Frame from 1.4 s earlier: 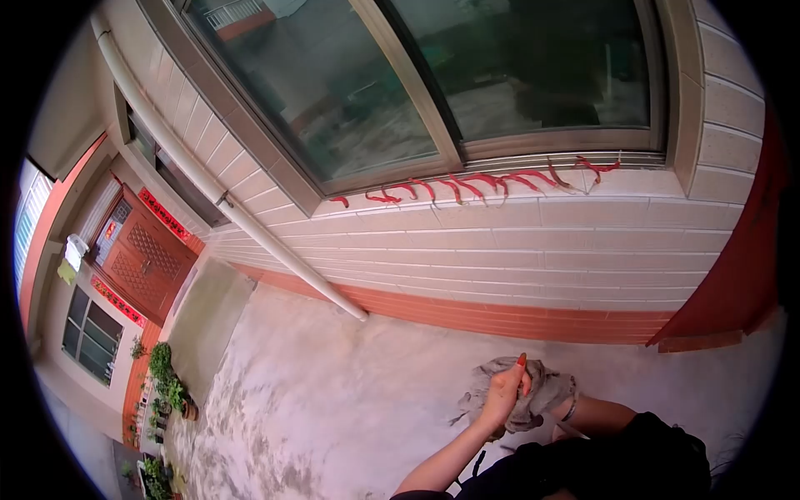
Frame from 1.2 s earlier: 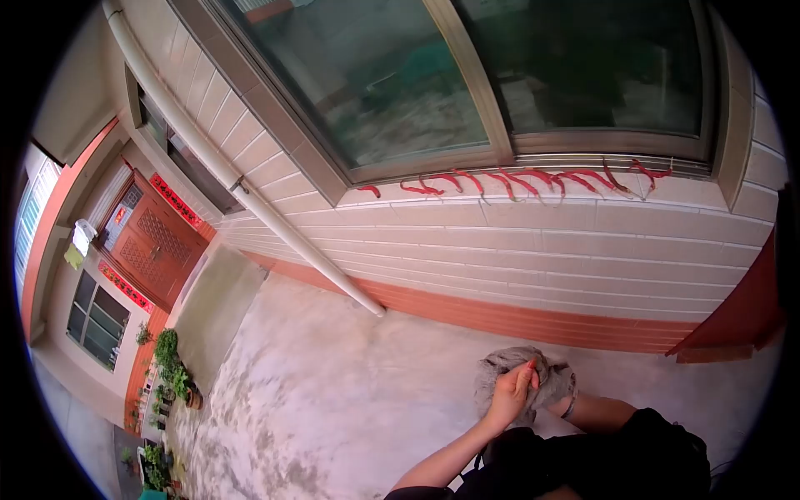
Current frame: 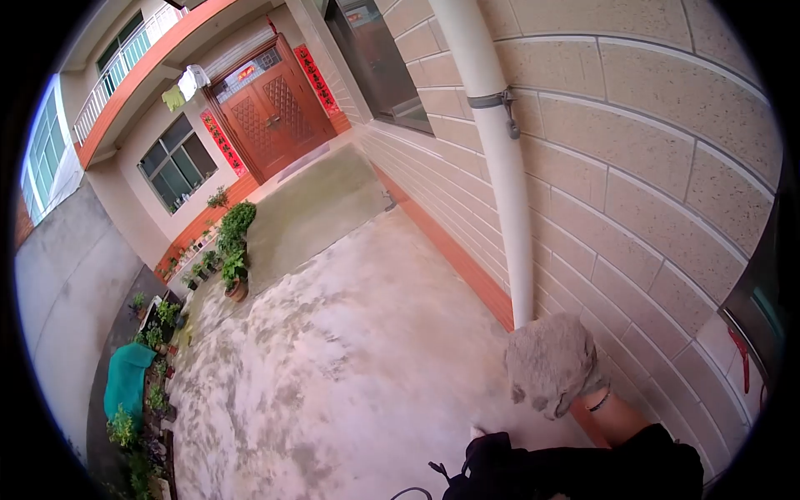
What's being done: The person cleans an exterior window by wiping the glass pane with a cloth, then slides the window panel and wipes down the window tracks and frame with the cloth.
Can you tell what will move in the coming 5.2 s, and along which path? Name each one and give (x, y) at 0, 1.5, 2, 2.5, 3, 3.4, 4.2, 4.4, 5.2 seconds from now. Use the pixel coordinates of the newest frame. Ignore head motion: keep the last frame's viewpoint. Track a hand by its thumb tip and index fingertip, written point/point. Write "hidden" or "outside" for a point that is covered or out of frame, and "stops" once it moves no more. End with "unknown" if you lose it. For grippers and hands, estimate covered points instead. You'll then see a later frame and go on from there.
grey-beige cloth: hidden (449, 128) (398, 105) (437, 109) (411, 96) (400, 82) hidden hidden (426, 122)

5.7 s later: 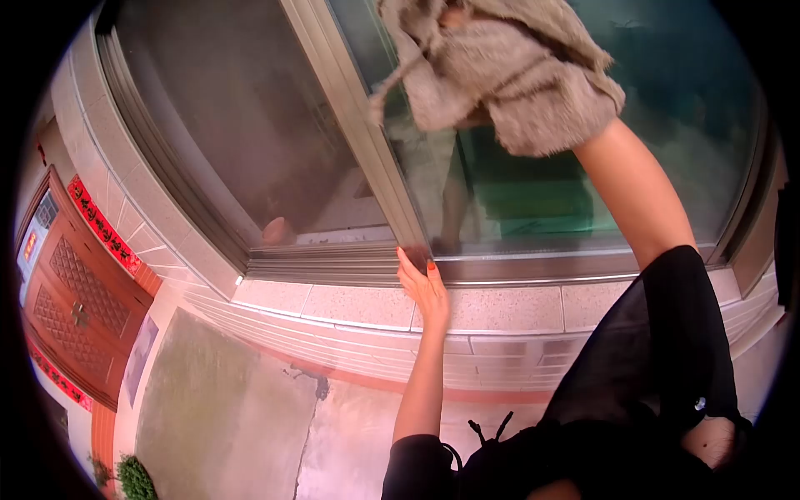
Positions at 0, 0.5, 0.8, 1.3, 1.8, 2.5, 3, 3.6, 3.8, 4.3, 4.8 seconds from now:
grey-beige cloth: (500, 69) (478, 296) (557, 306) (717, 293) (730, 293) (700, 298) (707, 287) (713, 266) (668, 269) (701, 202) (693, 234)
sliding glass window panel: (569, 156) (569, 156) (569, 156) (569, 156) (637, 97) (584, 61) (544, 77) (544, 27) stops
left hand: (432, 261)/(394, 251) (381, 290)/(376, 276) (393, 276)/(389, 271) (398, 264)/(394, 263) (404, 260)/(376, 253) (376, 259)/(346, 262) (379, 262)/(350, 265) (382, 264)/(355, 269) (385, 264)/(357, 268) stops
right hand: (440, 49)/(447, 35) (443, 303)/(441, 294) (535, 308)/(535, 297) (699, 289)/(703, 269) (732, 273)/(730, 258) (708, 273)/(694, 256) (689, 272)/(684, 261) (703, 232)/(702, 227) (642, 247)/(639, 236) (669, 175)/(670, 176) (669, 230)/(666, 227)

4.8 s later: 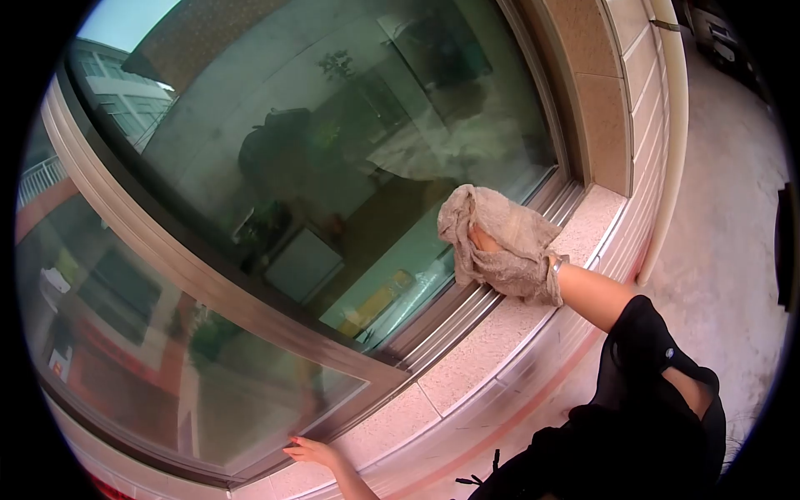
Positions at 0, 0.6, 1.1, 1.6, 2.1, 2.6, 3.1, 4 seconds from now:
grey-beige cloth: (500, 241) (514, 205) (452, 255) (441, 181) (385, 109) (513, 284) (441, 133) (478, 245)
right hand: (465, 270)/(464, 263) (505, 145)/(513, 138) (417, 250)/(412, 241) (389, 162)/(381, 143) (320, 31)/(311, 18) (498, 271)/(510, 261) (375, 39)/(388, 0) (461, 230)/(436, 223)

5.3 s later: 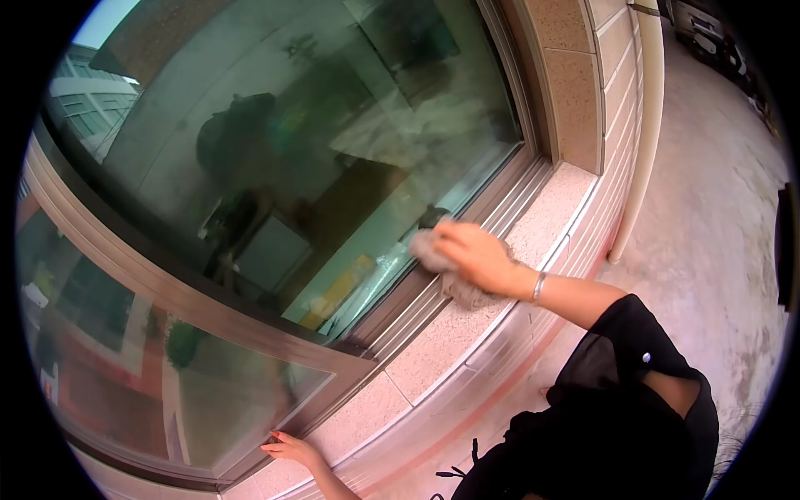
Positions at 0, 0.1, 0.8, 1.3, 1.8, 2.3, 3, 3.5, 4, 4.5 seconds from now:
grey-beige cloth: (452, 266) (485, 242) (526, 203) (492, 231) (426, 309) (371, 357) (390, 335) (394, 344) (479, 273) (537, 231)
sliding glass window panel: (150, 356) (150, 356) (150, 356) (132, 363) (121, 389) (114, 396) (132, 394) (158, 447) stops
left hand: (274, 432)/(259, 447) (274, 432)/(259, 447) (288, 409)/(249, 413) (319, 345)/(311, 337) (277, 385)/(268, 362) (263, 397)/(246, 379) (272, 401)/(258, 377) (321, 414)/(303, 397) (320, 411)/(301, 399) (314, 412)/(299, 399)
right hand: (455, 257)/(440, 242) (493, 213)/(486, 188) (533, 163)/(525, 149) (469, 245)/(450, 232) (375, 341)/(356, 328) (319, 393)/(303, 381) (358, 378)/(339, 378) (367, 379)/(348, 381) (476, 248)/(464, 242) (513, 186)/(515, 181)

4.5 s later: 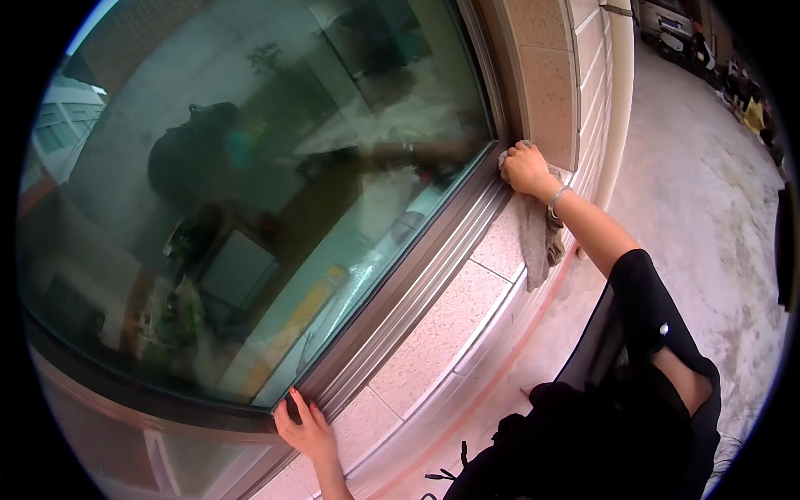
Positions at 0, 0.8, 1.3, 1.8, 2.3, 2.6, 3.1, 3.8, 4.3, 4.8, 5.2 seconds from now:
grey-beige cloth: (532, 219) (489, 287) (432, 336) (473, 308) (497, 222) (495, 236) (493, 244) (481, 264) (489, 241) (507, 239) (496, 262)
left hand: (307, 406)/(290, 392) (309, 405)/(293, 389) (416, 387)/(405, 366) (437, 292)/(442, 281) (521, 153)/(511, 125) (521, 168)/(509, 131) (510, 174)/(509, 147) (459, 243)/(459, 219) (493, 174)/(497, 158) (508, 169)/(513, 149) (515, 164)/(514, 148)
right hand: (510, 174)/(512, 170) (423, 316)/(391, 306) (489, 298)/(491, 291) (543, 186)/(546, 186) stops

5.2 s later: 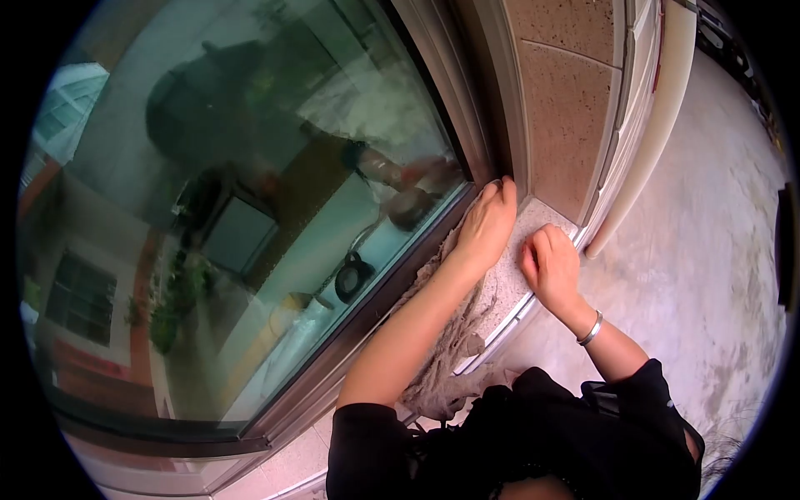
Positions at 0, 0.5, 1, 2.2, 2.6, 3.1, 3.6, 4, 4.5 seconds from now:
grey-beige cloth: (448, 340) (450, 330) (449, 334) (447, 339) (455, 343) (430, 337) (430, 328) (418, 352) (313, 456)
left hand: (500, 208)/(504, 182) (504, 221)/(492, 165) (486, 247)/(490, 196) (500, 246)/(508, 226) (494, 241)/(495, 218) (491, 275)/(485, 262) (502, 266)/(500, 241) (452, 320)/(443, 304) (306, 443)/(301, 435)
right hand: (526, 251)/(534, 246) (526, 251)/(534, 247) (528, 252)/(537, 247) (525, 251)/(530, 247) (515, 258)/(520, 254) (518, 258)/(523, 255) (521, 254)/(525, 250) (532, 245)/(535, 242) (544, 232)/(547, 226)

